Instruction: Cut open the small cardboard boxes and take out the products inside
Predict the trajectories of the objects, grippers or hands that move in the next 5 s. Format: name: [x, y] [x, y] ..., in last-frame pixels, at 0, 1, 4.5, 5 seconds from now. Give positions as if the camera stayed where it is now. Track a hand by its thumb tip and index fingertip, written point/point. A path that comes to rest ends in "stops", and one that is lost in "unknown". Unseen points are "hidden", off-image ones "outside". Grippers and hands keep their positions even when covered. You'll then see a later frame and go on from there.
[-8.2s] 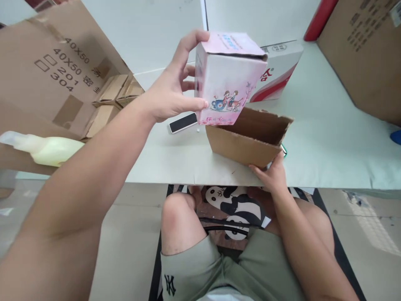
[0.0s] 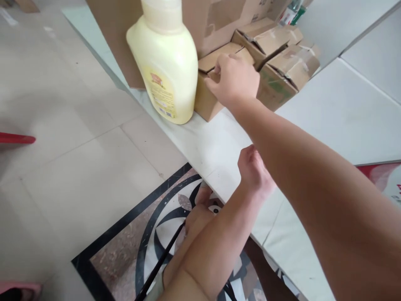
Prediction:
small taped brown cardboard box: [219, 79] [265, 141] outside outside
right hand: [208, 75]/[219, 72] [318, 163]/[310, 160] unknown

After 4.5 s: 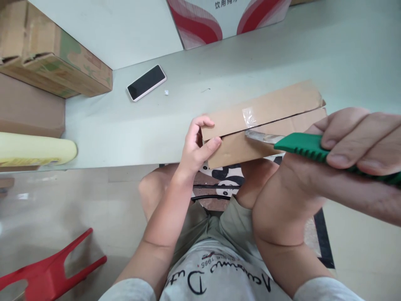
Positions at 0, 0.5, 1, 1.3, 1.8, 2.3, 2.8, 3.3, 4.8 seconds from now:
small taped brown cardboard box: [263, 125] [260, 124] [243, 117] [214, 108] [215, 118] [219, 122] [219, 121] [208, 116] [220, 120]
green utility knife: hidden hidden hidden [304, 88] [375, 79] stops
white and teal lint remover box: hidden hidden [255, 115] [255, 115] [255, 115] [255, 115] [237, 119] [220, 111] hidden
left hand: [223, 142]/[211, 127] [219, 138]/[208, 123] [203, 93]/[201, 103] [170, 83]/[175, 98] [175, 134]/[186, 136] [225, 144]/[230, 99] [236, 131]/[240, 95] [224, 134]/[222, 82] unknown

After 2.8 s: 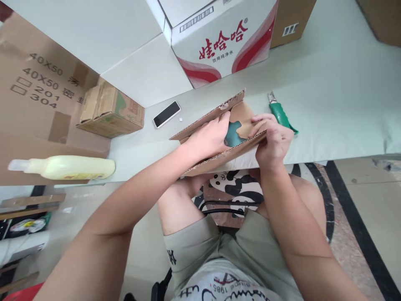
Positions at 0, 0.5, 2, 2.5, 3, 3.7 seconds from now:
small taped brown cardboard box: [221, 138] [210, 134] [219, 137] [216, 131] stops
white and teal lint remover box: [231, 135] [214, 131] hidden hidden [74, 64] [198, 20]
left hand: [233, 144]/[233, 117] [220, 148]/[216, 111] unknown
right hand: [272, 125]/[251, 141] [267, 125]/[247, 139] [279, 128]/[256, 138] [253, 129]/[251, 114] [139, 125]/[157, 76] outside/[219, 24]

